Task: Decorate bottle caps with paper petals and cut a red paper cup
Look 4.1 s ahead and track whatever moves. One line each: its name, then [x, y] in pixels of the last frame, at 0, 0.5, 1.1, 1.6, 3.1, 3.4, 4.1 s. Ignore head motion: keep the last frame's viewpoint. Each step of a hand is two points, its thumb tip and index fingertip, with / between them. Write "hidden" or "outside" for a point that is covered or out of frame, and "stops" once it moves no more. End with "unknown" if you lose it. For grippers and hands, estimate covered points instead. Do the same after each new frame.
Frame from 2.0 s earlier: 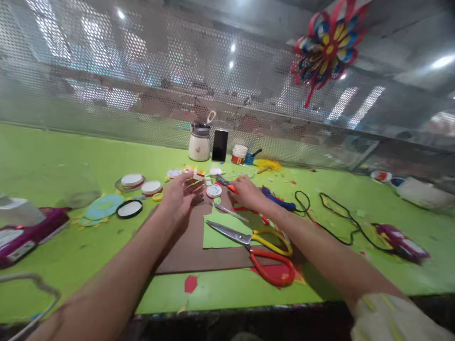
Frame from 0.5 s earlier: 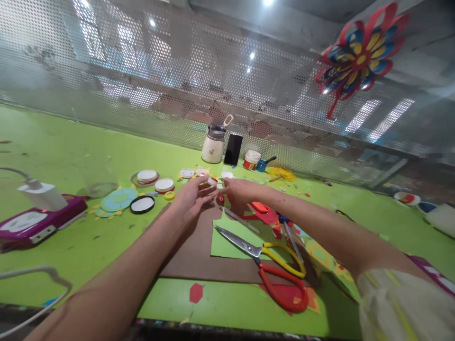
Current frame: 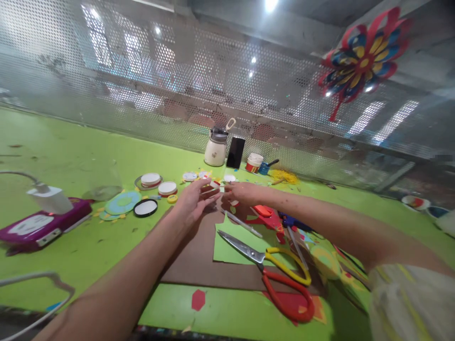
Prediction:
white bottle cap with red rim: [242, 183] [248, 182] [270, 174] [258, 181] [251, 178] [246, 179] [239, 180]
bottle cap with yellow paper petals: [215, 184] [218, 175] [242, 190] [242, 190] [246, 196] hidden hidden
left hand: [212, 182]/[211, 181] [217, 178]/[212, 169] [238, 194]/[238, 187] [244, 201]/[241, 188] [243, 199]/[244, 198] unknown
right hand: [231, 207]/[227, 202] [241, 188]/[241, 185] [262, 184]/[258, 179] [252, 191]/[248, 187] [248, 192]/[241, 183] [245, 195]/[238, 187] [239, 193]/[235, 193]

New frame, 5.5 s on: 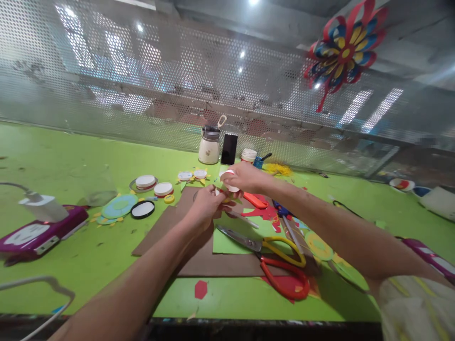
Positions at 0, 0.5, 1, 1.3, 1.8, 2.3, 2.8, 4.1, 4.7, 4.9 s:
white bottle cap with red rim: [231, 180] [230, 179] [233, 177] [235, 177] [240, 181] [251, 174] [249, 184] [249, 184] [257, 189] [258, 189]
bottle cap with yellow paper petals: [224, 193] [222, 195] [223, 192] [223, 190] [223, 191] [227, 190] [235, 196] stops
left hand: [237, 190]/[228, 192] [232, 190]/[226, 191] [226, 184]/[230, 188] [226, 184]/[228, 189] [228, 187]/[227, 191] [228, 186]/[228, 189] [243, 194]/[244, 193] [240, 194]/[239, 190] stops
right hand: [228, 184]/[232, 187] [226, 182]/[227, 188] [225, 178]/[230, 186] [229, 180]/[239, 186] [235, 186]/[235, 191] [240, 178]/[233, 177] [231, 191]/[238, 187] [233, 185]/[235, 184] [239, 190]/[246, 190] [238, 196]/[245, 193]

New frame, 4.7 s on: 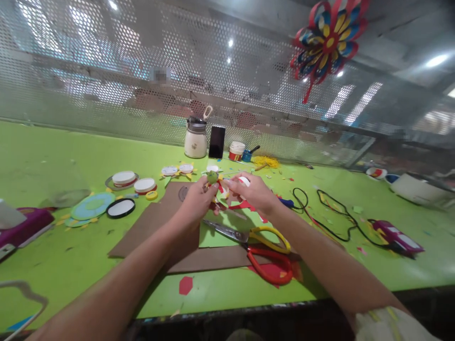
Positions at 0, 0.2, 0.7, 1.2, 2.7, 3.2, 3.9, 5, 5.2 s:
white bottle cap with red rim: [242, 182] [243, 182] [241, 187] [241, 188] hidden [233, 230] [236, 217] [259, 187] [250, 183]
bottle cap with yellow paper petals: [220, 188] [220, 189] [222, 187] [224, 188] [216, 193] [219, 196] [222, 200] [224, 192] [227, 196]
left hand: [223, 185]/[220, 185] [223, 185]/[221, 183] [227, 183]/[228, 185] [232, 186]/[231, 196] [218, 193]/[215, 191] unknown
right hand: [224, 184]/[231, 184] [222, 191]/[231, 187] [224, 196]/[228, 191] [224, 201]/[228, 186] [226, 221]/[203, 206] [232, 222]/[212, 203] [233, 222]/[213, 188] [239, 187]/[239, 179] [236, 181]/[234, 176]

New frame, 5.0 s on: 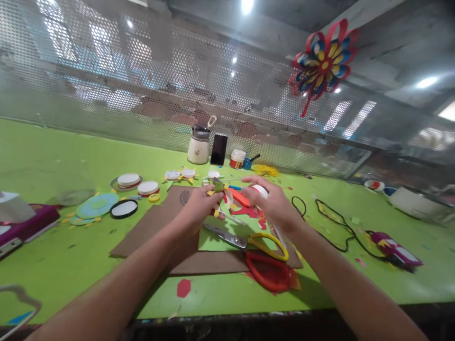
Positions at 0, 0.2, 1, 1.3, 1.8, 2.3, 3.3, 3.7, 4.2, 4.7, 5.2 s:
white bottle cap with red rim: [259, 192] [251, 188] [233, 199] [239, 202] [241, 200] [238, 202] [235, 209] stops
bottle cap with yellow paper petals: [225, 196] [228, 201] [225, 205] [226, 205] [229, 207] [228, 208] [228, 212] stops
left hand: [228, 196]/[229, 194] [233, 199]/[232, 196] [237, 201]/[231, 199] [235, 203]/[231, 199] [238, 207]/[236, 204] [242, 209]/[241, 206] [238, 205]/[244, 209] [232, 213]/[239, 210] [233, 213]/[243, 210] [233, 214]/[243, 212] [233, 214]/[245, 209]
right hand: [241, 191]/[241, 184] [237, 185]/[236, 182] [231, 204]/[226, 182] [235, 207]/[234, 189] [238, 216]/[236, 191] [235, 217]/[234, 193] [241, 221]/[230, 203] stops

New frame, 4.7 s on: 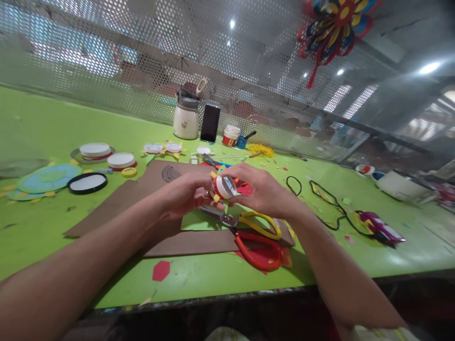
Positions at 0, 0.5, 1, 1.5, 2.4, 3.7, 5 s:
white bottle cap with red rim: [225, 186] [225, 185] [225, 181] [226, 179] [223, 175] [221, 177] [224, 175]
bottle cap with yellow paper petals: [217, 189] [217, 188] [217, 184] [218, 181] [214, 176] stops
left hand: [218, 191]/[230, 189] [219, 190]/[234, 185] [218, 184]/[234, 175] [222, 181]/[232, 173] [223, 181]/[224, 163] [217, 164]/[211, 169] [222, 174]/[218, 163]
right hand: [230, 200]/[218, 181] [228, 199]/[216, 178] [227, 194]/[216, 171] [227, 192]/[221, 172] [220, 190]/[224, 167] [225, 189]/[223, 166] [227, 188]/[222, 167]

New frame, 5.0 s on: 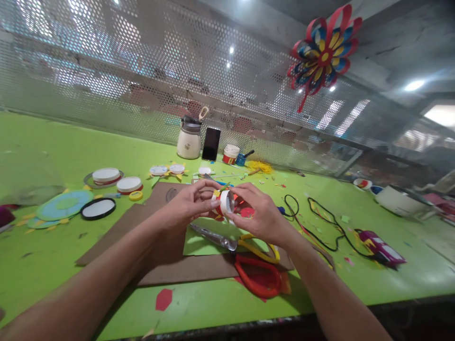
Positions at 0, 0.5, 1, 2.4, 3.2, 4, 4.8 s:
white bottle cap with red rim: [227, 202] [228, 201] [227, 202] [226, 202] [213, 190] stops
left hand: [225, 204]/[221, 191] [225, 204]/[226, 194] [226, 205]/[226, 198] [224, 201]/[227, 198] [211, 187]/[215, 187] [213, 188]/[215, 188] [216, 193]/[216, 194]
right hand: [229, 214]/[225, 195] [229, 211]/[226, 193] [228, 211]/[225, 191] [224, 211]/[225, 194] [214, 212]/[218, 222] [218, 214]/[224, 224] [222, 208]/[225, 219]

